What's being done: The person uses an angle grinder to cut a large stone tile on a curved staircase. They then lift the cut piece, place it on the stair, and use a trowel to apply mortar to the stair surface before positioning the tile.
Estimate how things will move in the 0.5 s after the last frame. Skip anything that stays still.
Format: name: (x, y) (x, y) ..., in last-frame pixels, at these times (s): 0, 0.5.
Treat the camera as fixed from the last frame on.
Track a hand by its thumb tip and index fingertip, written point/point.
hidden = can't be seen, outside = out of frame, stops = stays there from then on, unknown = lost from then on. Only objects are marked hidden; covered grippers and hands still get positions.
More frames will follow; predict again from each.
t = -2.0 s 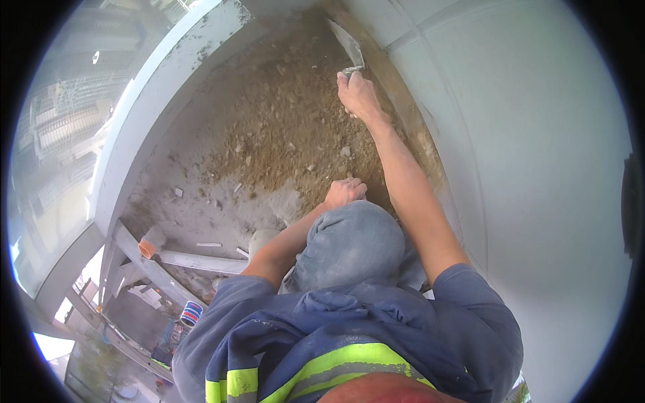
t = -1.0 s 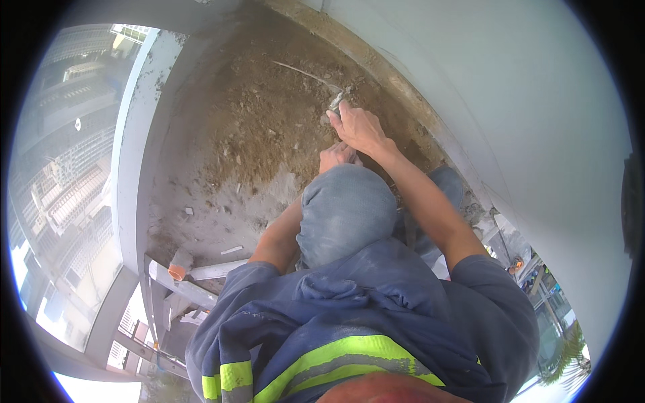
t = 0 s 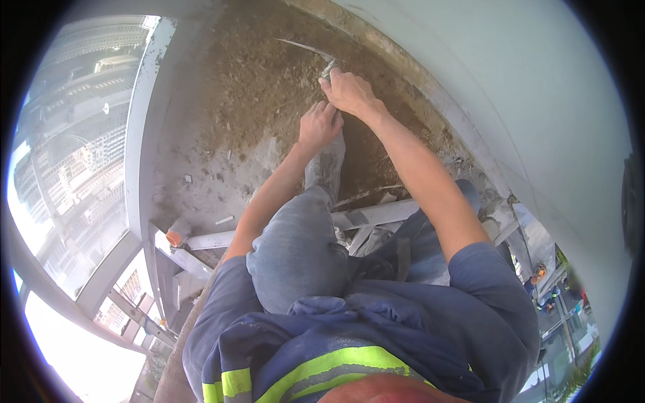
metal mason's trowel: (314, 54) (400, 92)
left hand: (339, 115)/(332, 114) (338, 134)/(333, 114)
right hand: (324, 74)/(339, 77) (398, 118)/(407, 127)

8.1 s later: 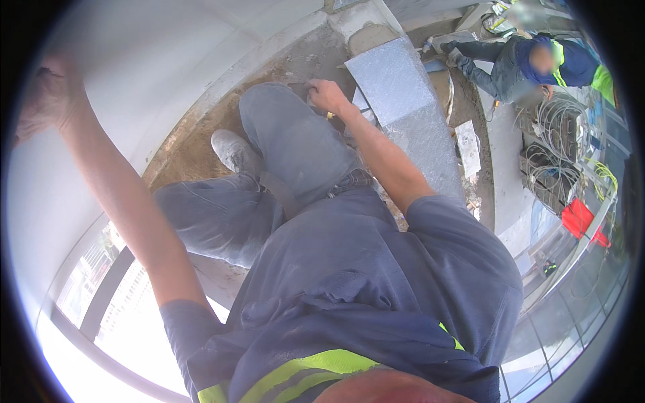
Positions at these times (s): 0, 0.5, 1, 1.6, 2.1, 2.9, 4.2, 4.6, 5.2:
metal mason's trowel: (300, 88) hidden hidden (376, 114) (404, 160) (429, 214) (264, 98) (268, 97) (268, 93)
right hand: (307, 93)/(304, 89) (320, 119)/(321, 111) (326, 76)/(323, 68) (388, 122)/(384, 115) (380, 189)/(378, 190) (411, 196)/(410, 196) (234, 130)/(236, 126) (264, 118)/(265, 120) (260, 117)/(258, 118)

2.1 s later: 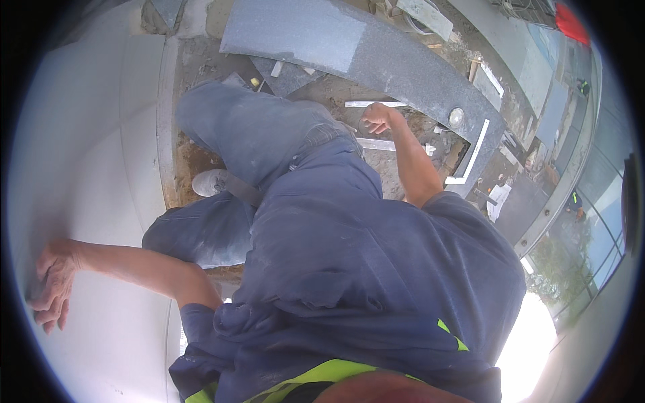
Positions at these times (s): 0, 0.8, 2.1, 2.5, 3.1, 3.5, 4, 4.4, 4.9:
metal mason's trowel: (344, 74) (420, 100) (188, 139) (199, 129) stops
left hand: (41, 269)/(33, 292) (54, 284)/(42, 303) unknown
right hand: (360, 111)/(361, 113) (389, 97)/(389, 96) (191, 179)/(192, 174) (210, 145)/(214, 145) (208, 147)/(210, 148) (206, 149)/(207, 151) (205, 149)/(207, 150) (206, 149)/(208, 149) (208, 147)/(212, 145)

